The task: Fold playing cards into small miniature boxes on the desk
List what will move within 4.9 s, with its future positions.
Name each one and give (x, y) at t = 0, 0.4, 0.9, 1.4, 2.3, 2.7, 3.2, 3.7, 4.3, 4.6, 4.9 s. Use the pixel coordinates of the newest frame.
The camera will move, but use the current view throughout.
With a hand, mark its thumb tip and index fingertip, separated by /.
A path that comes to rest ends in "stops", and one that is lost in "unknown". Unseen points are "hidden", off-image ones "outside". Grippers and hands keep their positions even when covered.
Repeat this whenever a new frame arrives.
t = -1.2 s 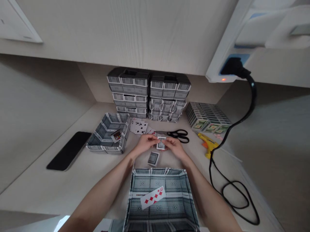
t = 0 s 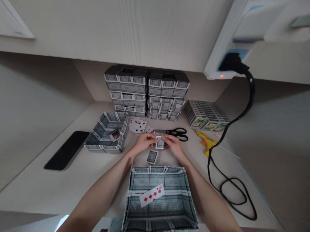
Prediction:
left hand: (160, 141)/(157, 142) (159, 139)/(157, 140) (159, 139)/(156, 140) (159, 138)/(156, 140) (159, 138)/(155, 140) (159, 138)/(155, 140) (159, 137)/(155, 139) (158, 137)/(157, 139) (158, 139)/(156, 144) (158, 137)/(157, 140) (149, 133)/(150, 128)
right hand: (163, 137)/(161, 140) (162, 136)/(160, 141) (163, 137)/(161, 143) (161, 137)/(160, 144) (161, 138)/(160, 146) (160, 138)/(162, 146) (161, 138)/(163, 145) (159, 141)/(163, 147) (158, 144)/(161, 150) (159, 143)/(160, 148) (160, 141)/(163, 149)

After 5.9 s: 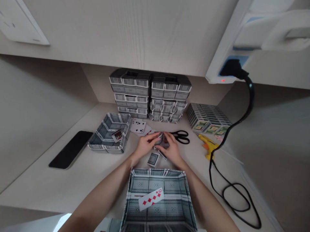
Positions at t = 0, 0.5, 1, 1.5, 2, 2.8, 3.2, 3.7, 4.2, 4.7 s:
left hand: (159, 139)/(160, 134) (163, 143)/(162, 134) (162, 143)/(161, 137) (159, 139)/(157, 132) (160, 138)/(160, 134) (160, 140)/(159, 137) (160, 139)/(161, 138) stops
right hand: (157, 146)/(162, 132) (162, 141)/(166, 133) (163, 141)/(166, 136) (162, 141)/(164, 136) (161, 143)/(161, 141) (163, 140)/(163, 140) (162, 140)/(162, 142) stops

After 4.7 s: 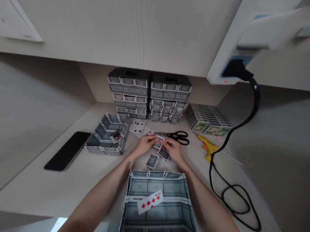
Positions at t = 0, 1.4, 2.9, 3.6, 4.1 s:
left hand: (159, 140)/(160, 141) (158, 137)/(155, 143) stops

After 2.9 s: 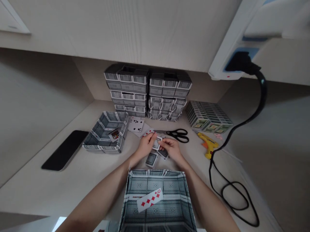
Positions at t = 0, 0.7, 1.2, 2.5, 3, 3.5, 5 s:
left hand: (157, 136)/(154, 143) (157, 137)/(154, 143) (159, 136)/(155, 143) (156, 135)/(155, 141) (157, 137)/(153, 144) (157, 137)/(154, 143) (159, 143)/(154, 150)

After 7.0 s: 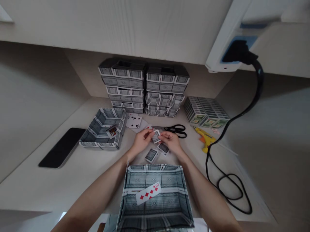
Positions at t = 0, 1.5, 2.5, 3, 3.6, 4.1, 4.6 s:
black-suit playing card with gray patterned back: (156, 136) (157, 139) (158, 135) (167, 131) (166, 138) hidden hidden
left hand: (154, 134)/(154, 134) (156, 135)/(153, 142) (155, 135)/(153, 140) (144, 129)/(145, 132) (138, 128)/(139, 124) (155, 139)/(159, 137) (159, 140)/(157, 130)
right hand: (159, 137)/(159, 136) (159, 136)/(159, 140) (161, 136)/(161, 137) (171, 131)/(171, 128) (170, 131)/(170, 129) (157, 139)/(163, 124) (159, 141)/(158, 130)

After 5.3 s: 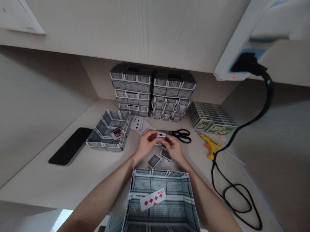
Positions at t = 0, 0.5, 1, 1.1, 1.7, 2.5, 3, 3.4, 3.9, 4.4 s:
right hand: (162, 142)/(161, 136) (164, 140)/(162, 137) (163, 139)/(162, 139) (164, 140)/(162, 140) (164, 140)/(163, 141) (165, 139)/(164, 142) stops

